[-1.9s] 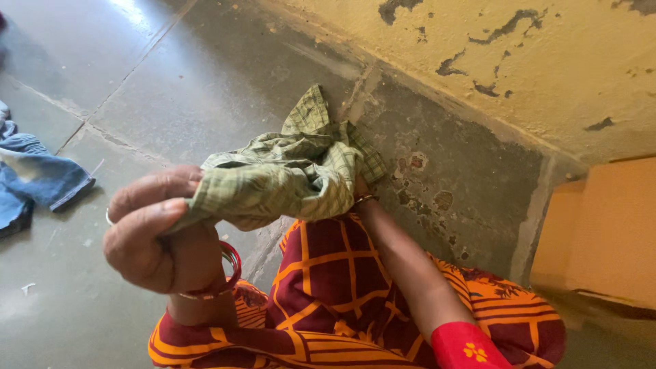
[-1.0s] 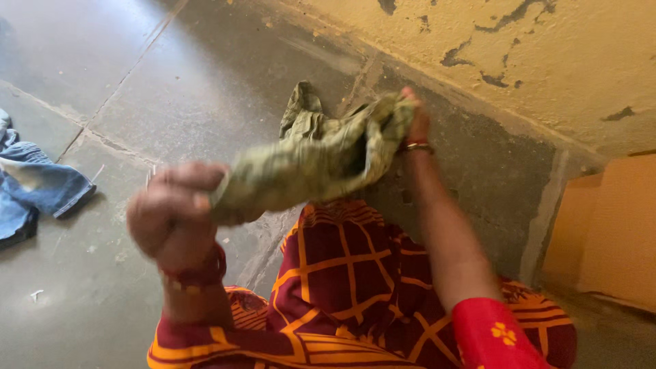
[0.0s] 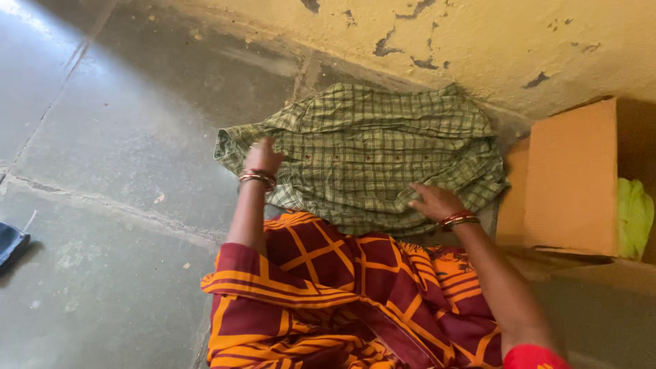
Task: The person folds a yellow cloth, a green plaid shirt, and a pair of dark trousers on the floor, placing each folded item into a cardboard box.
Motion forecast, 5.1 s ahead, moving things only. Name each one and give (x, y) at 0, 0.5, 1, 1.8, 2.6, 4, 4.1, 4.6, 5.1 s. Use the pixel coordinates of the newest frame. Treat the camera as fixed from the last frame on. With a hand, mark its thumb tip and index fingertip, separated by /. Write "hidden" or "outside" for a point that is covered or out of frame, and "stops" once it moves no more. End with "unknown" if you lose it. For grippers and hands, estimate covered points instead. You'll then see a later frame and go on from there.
green plaid shirt: (369, 159) (367, 157) (365, 163) (367, 162) (365, 162) (348, 155) (347, 154) (351, 154) (342, 156)
left hand: (280, 154)/(272, 143) (304, 205)/(297, 198) (289, 205)/(286, 191) (294, 192)/(291, 181) (296, 206)/(292, 194) (305, 214)/(298, 197) (302, 213)/(300, 199) (307, 193)/(304, 193) (317, 209)/(314, 202)
right hand: (410, 206)/(411, 186) (430, 200)/(409, 184) (420, 201)/(405, 188) (435, 181)/(429, 163) (468, 200)/(468, 176) (443, 212)/(428, 204) (443, 212)/(431, 209) (472, 223)/(469, 225) (431, 187)/(428, 176)

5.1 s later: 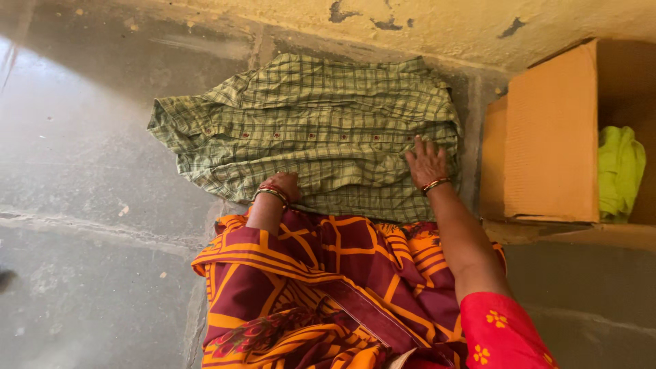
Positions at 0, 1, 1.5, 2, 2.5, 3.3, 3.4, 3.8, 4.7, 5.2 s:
left hand: (293, 197)/(290, 189) (271, 189)/(255, 172) (268, 190)/(257, 181) (254, 188)/(247, 179) (250, 194)/(245, 183) (283, 190)/(277, 189) (282, 185)/(277, 184) (272, 171)/(272, 169) (272, 184)/(267, 180) (269, 185)/(267, 181)
right hand: (412, 157)/(408, 146) (430, 189)/(442, 180) (389, 193)/(386, 188) (400, 167)/(400, 164) (400, 185)/(398, 173) (419, 166)/(420, 156) (425, 161)/(426, 154) (455, 160)/(455, 153) (448, 181)/(443, 178) (442, 197)/(444, 194)

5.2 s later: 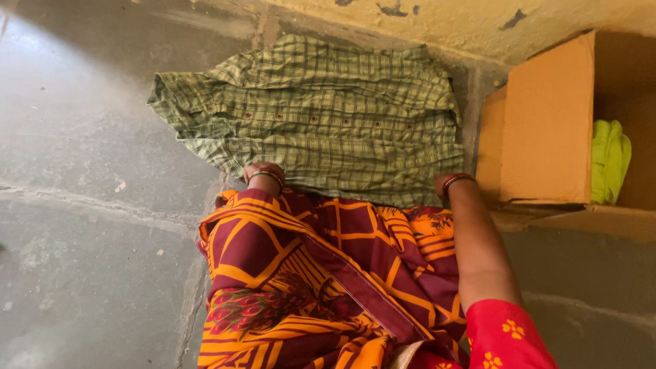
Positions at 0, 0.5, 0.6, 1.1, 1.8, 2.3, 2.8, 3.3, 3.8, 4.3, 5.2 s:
green plaid shirt: (318, 121) (328, 125) (332, 124) (318, 133) (314, 134) (311, 128) (309, 133) (313, 136) (307, 130) (314, 133) (333, 134)
left hand: (273, 171)/(270, 168) (253, 151)/(250, 144) (254, 153)/(248, 143) (271, 176)/(271, 168) (273, 190)/(271, 172) (274, 192)/(270, 171) (273, 193)/(269, 169) (275, 188)/(270, 171) (276, 189)/(271, 172) (276, 184)/(271, 174) (290, 180)/(285, 167)
right hand: (439, 190)/(441, 188) (385, 190)/(390, 178) (379, 201)/(384, 182) (386, 170)/(393, 166) (449, 123)/(468, 105) (407, 80)/(407, 71) (433, 105)/(435, 107) (441, 116)/(444, 121) (380, 131)/(360, 124) (454, 113)/(472, 96) (447, 191)/(451, 191)

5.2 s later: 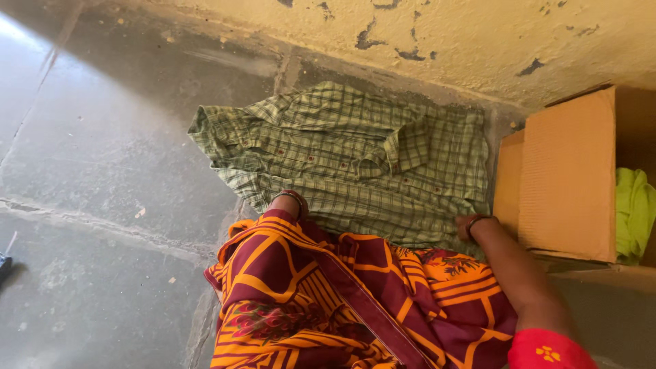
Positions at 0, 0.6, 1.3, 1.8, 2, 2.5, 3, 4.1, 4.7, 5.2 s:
green plaid shirt: (346, 167) (350, 167) (345, 176) (346, 177) (350, 175) (352, 177) (350, 172) (353, 175) (352, 165) (367, 158)
left hand: (302, 210)/(298, 196) (310, 188)/(301, 174) (297, 140)/(287, 139) (287, 134)/(278, 130) (285, 130)/(277, 123) (297, 130)/(291, 124) (267, 120)/(261, 108) (348, 137)/(338, 116) (299, 131)/(297, 117) (320, 202)/(311, 188)
right hand: (460, 229)/(464, 229) (390, 178)/(388, 151) (474, 167)/(475, 175) (451, 189)/(472, 186) (445, 198)/(469, 179) (474, 185)/(476, 179) (515, 161)/(511, 157) (441, 205)/(453, 177) (450, 192)/(454, 168) (403, 218)/(406, 195)

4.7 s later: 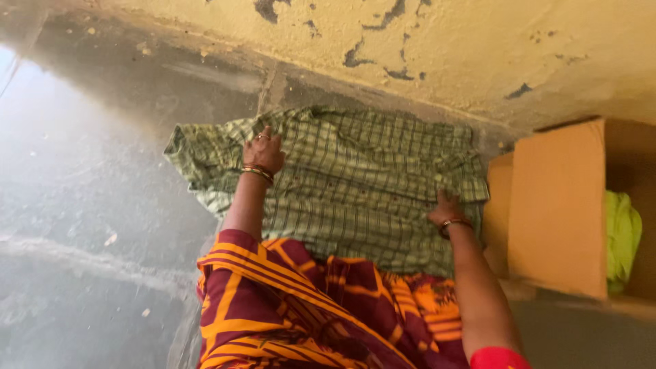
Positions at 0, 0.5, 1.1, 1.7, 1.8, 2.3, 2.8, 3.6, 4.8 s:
green plaid shirt: (336, 187) (351, 183) (357, 226) (348, 202) (349, 198) (350, 183) (346, 183) (345, 181) (341, 180)
left hand: (280, 152)/(277, 137) (303, 229)/(293, 213) (324, 272)/(321, 258) (275, 260)/(275, 249) (261, 253)/(260, 244) (252, 229)/(243, 216) (264, 250)/(260, 216) (260, 219)/(255, 210) (239, 209)/(240, 204)
right hand: (437, 214)/(441, 188) (390, 245)/(393, 220) (353, 312)/(364, 298) (361, 294)/(363, 288) (360, 290)/(365, 287) (370, 265)/(367, 251) (372, 237)/(371, 232) (374, 246)/(377, 228) (457, 232)/(451, 224)

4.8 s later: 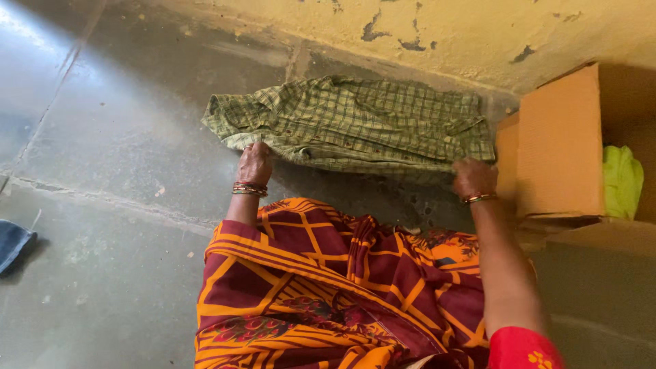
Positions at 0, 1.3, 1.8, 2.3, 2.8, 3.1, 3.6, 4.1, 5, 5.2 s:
green plaid shirt: (354, 127) (351, 142) (344, 155) (336, 149) (344, 151) (345, 153) (349, 153) (356, 152) (360, 153) (362, 154)
left hand: (266, 151)/(266, 149) (260, 166)/(263, 168) (264, 152)/(262, 153) (258, 123)/(244, 111) (236, 163)/(214, 164) (230, 159)/(215, 168) (229, 154)/(225, 145) (277, 177)/(269, 166) (257, 159)/(247, 156) (262, 156)/(259, 153)
right hand: (462, 176)/(457, 170) (476, 198)/(466, 197) (495, 177)/(484, 168) (463, 126)/(487, 101) (354, 199)/(357, 176) (350, 207)/(354, 181) stops

